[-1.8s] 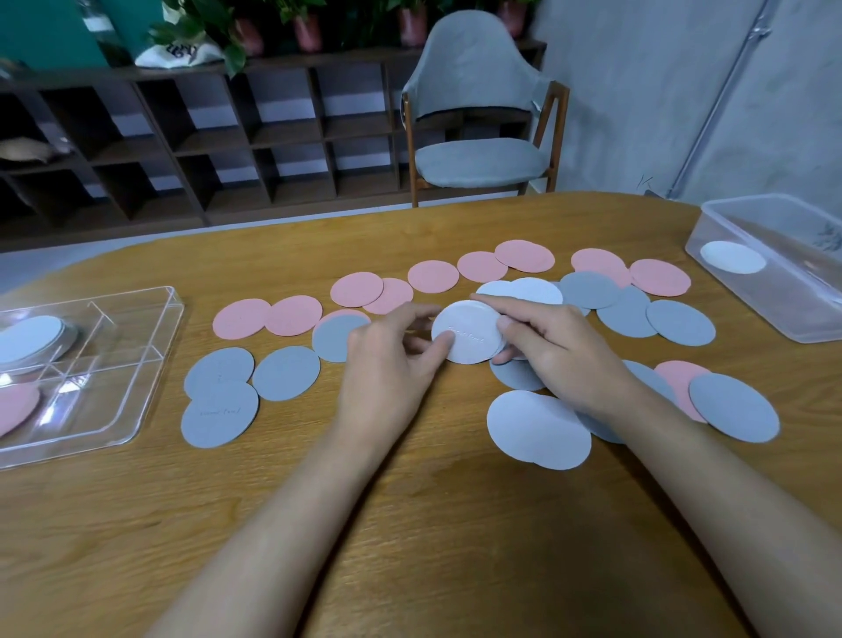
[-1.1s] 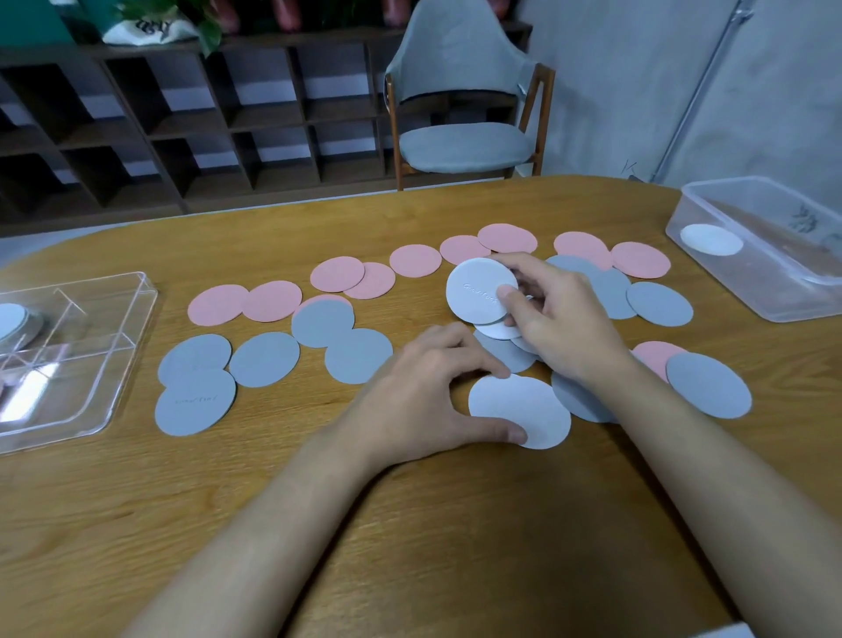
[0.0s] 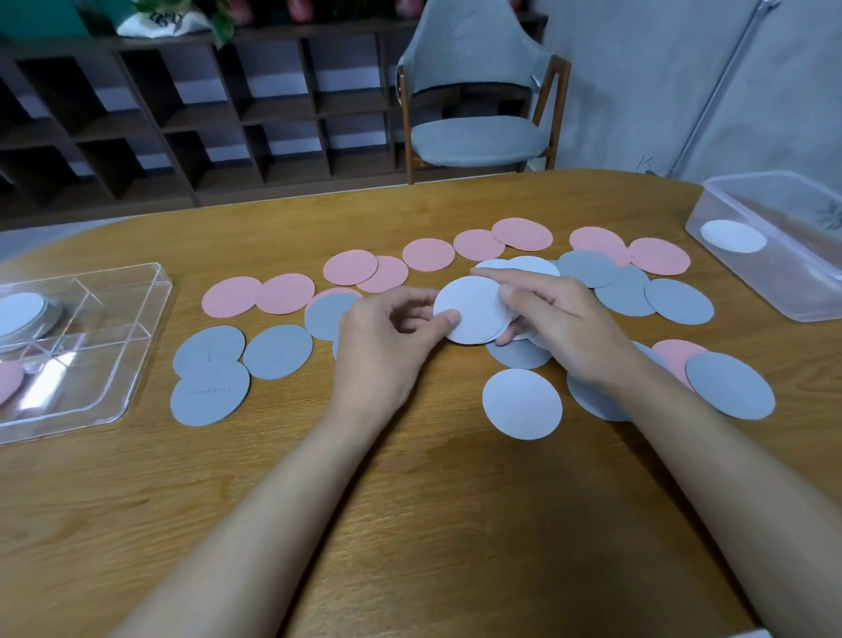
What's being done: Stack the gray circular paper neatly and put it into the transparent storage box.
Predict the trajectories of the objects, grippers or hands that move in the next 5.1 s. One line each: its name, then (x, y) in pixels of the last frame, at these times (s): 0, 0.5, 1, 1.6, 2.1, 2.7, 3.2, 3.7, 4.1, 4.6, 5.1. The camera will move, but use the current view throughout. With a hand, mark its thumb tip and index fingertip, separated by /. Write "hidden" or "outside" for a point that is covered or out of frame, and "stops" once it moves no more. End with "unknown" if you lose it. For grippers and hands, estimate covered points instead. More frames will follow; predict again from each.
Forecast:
stack of white paper circles: (474, 310) (492, 291) (493, 293) (488, 298) (464, 317) (572, 276) (599, 278) (586, 279) (565, 283) (555, 292) (594, 271)
white paper circle: (522, 404) (522, 404) (509, 404) (459, 318) (462, 320) hidden hidden hidden hidden hidden hidden
white paper circle: hidden hidden hidden hidden hidden (518, 310) (537, 327) (530, 310) (549, 306) (556, 296) hidden
left hand: (455, 314)/(446, 299) (520, 379)/(499, 359) (512, 421)/(513, 366) (455, 322)/(434, 292) (454, 317)/(449, 297) (492, 341)/(489, 306) (548, 335)/(540, 308) (514, 275)/(516, 289) (527, 290)/(519, 274) (534, 284)/(524, 273) (575, 351)/(567, 317)
right hand: (506, 287)/(474, 269) (516, 287)/(494, 256) (514, 288)/(492, 256) (514, 289)/(481, 268) (482, 315)/(466, 267) (595, 276)/(576, 254) (621, 279)/(608, 255) (609, 284)/(595, 259) (587, 286)/(568, 247) (577, 291)/(563, 250) (618, 268)/(604, 243)

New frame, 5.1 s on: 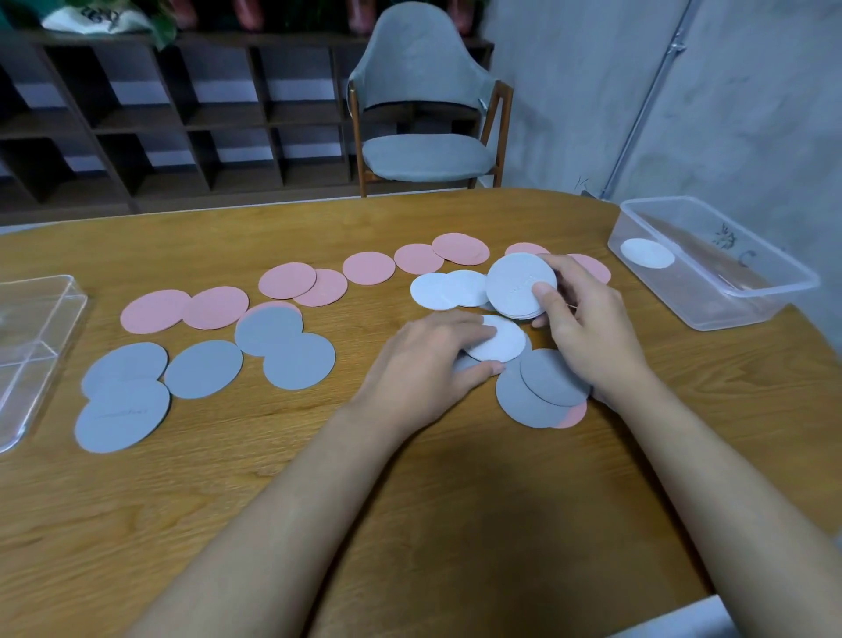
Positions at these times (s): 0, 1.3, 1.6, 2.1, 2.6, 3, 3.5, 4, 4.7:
stack of white paper circles: (521, 285) (482, 304) (489, 310) (511, 298) (508, 302) (485, 309) (483, 314) (527, 286) (518, 292)
white paper circle: (499, 338) (477, 313) (488, 317) hidden hidden hidden hidden hidden hidden
white paper circle: hidden (471, 359) (471, 359) (472, 352) (468, 312) (470, 318) (484, 321) hidden hidden
white paper circle: (467, 288) (467, 288) (467, 288) (467, 288) (467, 288) (467, 288) (467, 288) (467, 288) (457, 313)
left hand: (502, 362)/(496, 329) (455, 310)/(447, 282) (468, 315)/(460, 304) (492, 368)/(462, 351) (445, 309)/(454, 303) (456, 315)/(444, 275) (466, 323)/(459, 321) (461, 328)/(450, 284) (453, 328)/(441, 308)
right hand: (542, 283)/(529, 259) (515, 299)/(490, 269) (507, 310)/(494, 268) (529, 298)/(517, 268) (518, 305)/(501, 276) (511, 308)/(487, 281) (499, 318)/(493, 272) (543, 286)/(532, 266) (534, 290)/(524, 269)

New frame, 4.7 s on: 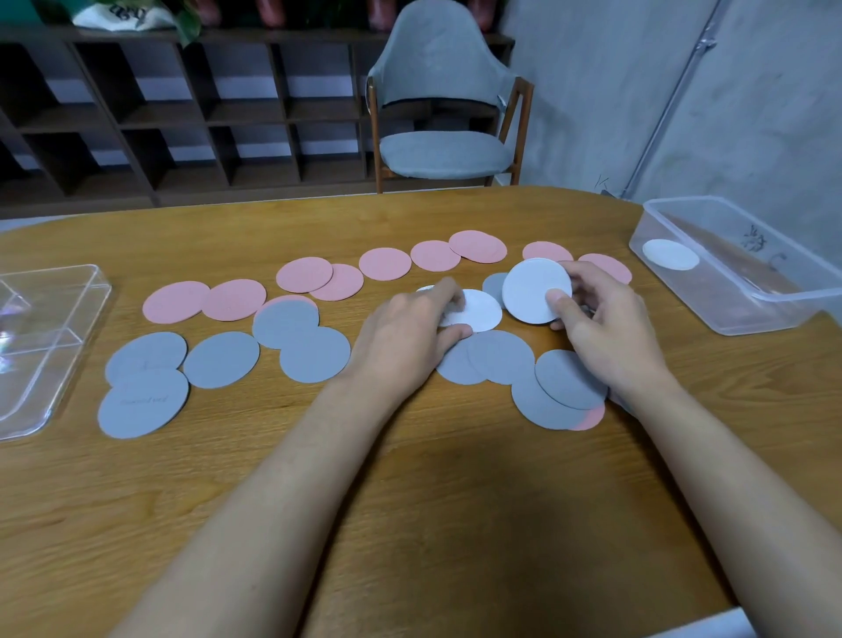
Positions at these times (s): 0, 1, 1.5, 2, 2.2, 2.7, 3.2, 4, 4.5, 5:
stack of white paper circles: (537, 291) (513, 298) (499, 307) (521, 298) (520, 298) (520, 298) (519, 298) (494, 305) (501, 310) (475, 312)
white paper circle: (474, 310) (488, 310) (497, 314) hidden hidden hidden hidden hidden hidden hidden
white paper circle: (428, 291) (428, 291) (436, 299) (444, 306) (436, 308) (430, 308) (445, 287) (492, 310) (502, 314) hidden
left hand: (469, 326)/(458, 306) (468, 308)/(466, 288) (487, 310)/(476, 303) (453, 319)/(437, 311) (452, 314)/(426, 294) (425, 317)/(410, 307) (419, 284)/(418, 288) (467, 308)/(474, 299) (472, 307)/(481, 299) (444, 318)/(446, 301)
right hand: (554, 290)/(544, 267) (533, 302)/(518, 263) (514, 316)/(511, 264) (542, 304)/(531, 267) (541, 303)/(532, 266) (539, 302)/(529, 265) (538, 303)/(531, 264) (529, 310)/(512, 265) (519, 316)/(506, 287) (499, 318)/(497, 293)

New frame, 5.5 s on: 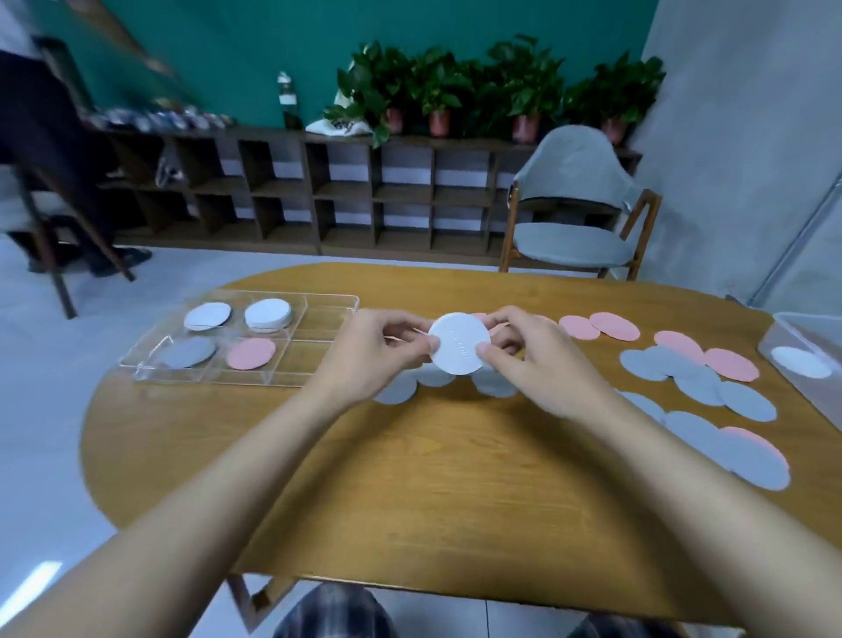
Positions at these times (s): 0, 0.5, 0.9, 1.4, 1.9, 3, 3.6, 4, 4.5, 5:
stack of white paper circles: (459, 343) (253, 314) (196, 294) (198, 304) (202, 312) stops
stack of gray paper circles: (396, 389) (396, 389) (396, 389) hidden hidden (395, 386) (439, 367) (455, 362) (486, 363) (478, 360)
gray paper circle: (390, 359) (390, 359) (390, 359) (390, 359) (390, 359) (390, 359) (397, 361) (401, 362) (428, 366) (438, 353)
left hand: (437, 341)/(437, 331) (226, 311)/(225, 305) (172, 292)/(172, 290) (174, 298)/(178, 300) (172, 302)/(178, 308) (401, 393)/(397, 359) (427, 356)/(423, 358) (415, 362)/(412, 343) (437, 385)/(430, 356) (425, 351)/(433, 342)
right hand: (479, 347)/(479, 334) (277, 315)/(279, 304) (212, 292)/(220, 284) (217, 301)/(228, 308) (214, 296)/(222, 290) (436, 366)/(425, 346) (450, 359)/(447, 352) (462, 360)/(461, 349) (493, 362)/(496, 350) (489, 358)/(486, 347)

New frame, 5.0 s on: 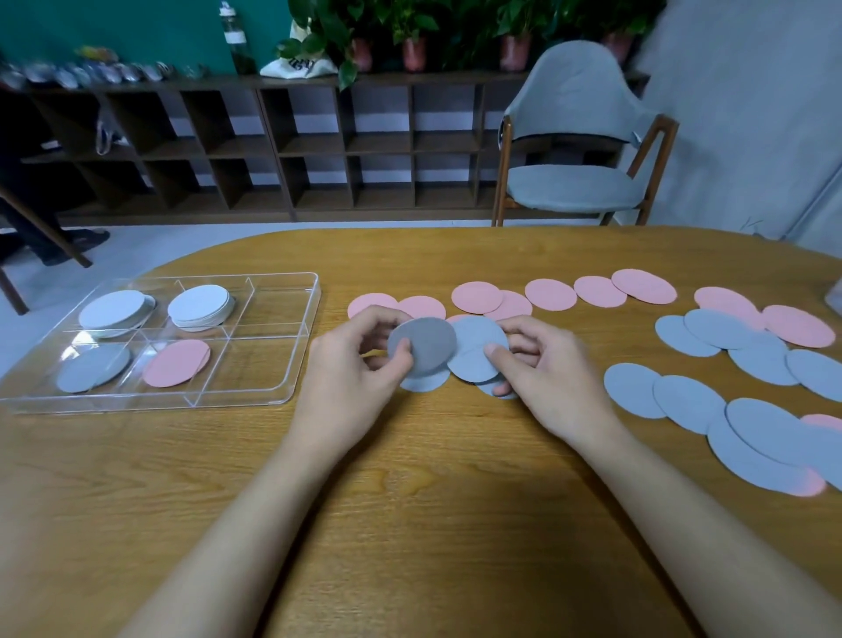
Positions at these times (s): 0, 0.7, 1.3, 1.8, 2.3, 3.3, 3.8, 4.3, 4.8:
stack of gray paper circles: (476, 349) (469, 355) (487, 344) (474, 348) (453, 362) (547, 329) (523, 344) (531, 337) (544, 329)
gray paper circle: (422, 345) (468, 354) hidden hidden hidden hidden hidden hidden hidden
gray paper circle: (425, 379) (425, 379) (424, 374) (436, 361) (452, 363) hidden hidden hidden hidden
gray paper circle: (496, 388) (496, 388) (496, 388) (496, 388) (506, 378) (526, 358) (505, 348) hidden hidden
gray paper circle: (456, 338) (456, 338) (456, 338) (456, 338) (456, 338) (456, 338) (456, 338) (474, 343) (501, 345)
left hand: (404, 345)/(414, 333) (424, 371)/(456, 357) (437, 391)/(429, 356) (416, 361)/(424, 349) (435, 364)/(432, 337) (524, 366)/(505, 370) (483, 353)/(484, 331) (498, 367)/(478, 320) (498, 346)/(496, 356)
right hand: (492, 346)/(487, 330) (486, 347)/(470, 334) (503, 336)/(495, 320) (490, 348)/(471, 328) (469, 359)/(453, 337) (565, 326)/(553, 311) (551, 331)/(520, 318) (552, 336)/(536, 311) (563, 325)/(550, 302)

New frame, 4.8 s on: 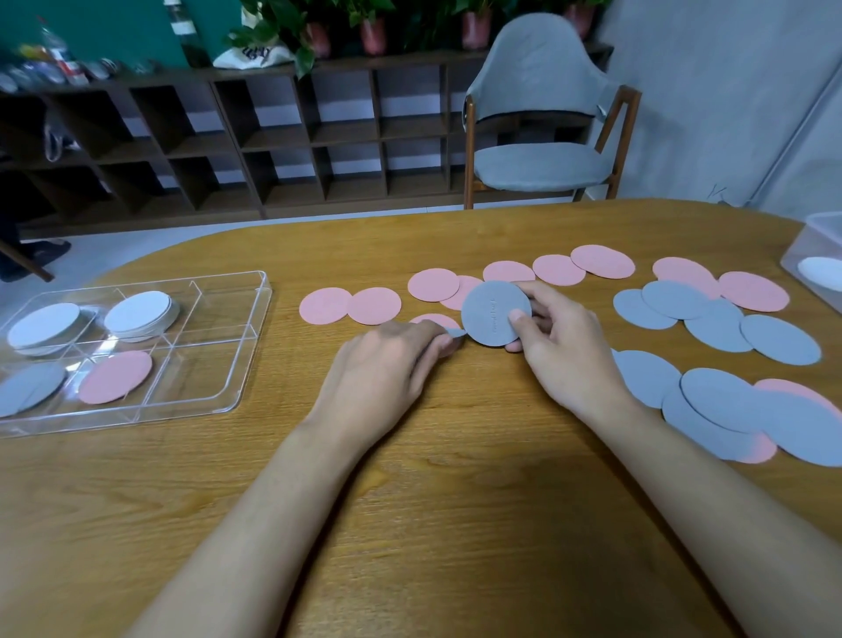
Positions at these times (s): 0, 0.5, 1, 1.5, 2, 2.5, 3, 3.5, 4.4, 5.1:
stack of gray paper circles: (496, 313) (484, 320) (464, 336) (537, 317) (643, 309) (645, 304) (621, 310) (604, 328) (631, 314) (606, 333)
gray paper circle: (592, 365) (592, 365) (592, 365) (592, 365) (612, 375) (618, 357) (626, 338) (609, 332) hidden hidden
gray paper circle: (647, 376) (647, 376) (647, 376) (647, 376) (647, 376) (647, 378) (614, 377) (614, 377) (619, 341) (604, 337)
left hand: (444, 334)/(447, 344) (431, 342)/(432, 326) (445, 338)/(443, 317) (472, 357)/(472, 339) (637, 403)/(625, 344) (647, 398)/(647, 376) (591, 336)/(596, 325) (584, 326)/(573, 296) (605, 336)/(592, 337) (588, 334)/(581, 314)
right hand: (515, 308)/(501, 285) (509, 310)/(480, 292) (480, 333)/(462, 304) (556, 311)/(543, 303) (667, 309)/(654, 296) (669, 299)/(656, 286) (644, 314)/(627, 305) (637, 314)/(603, 296) (658, 309)/(642, 264) (644, 318)/(605, 298)

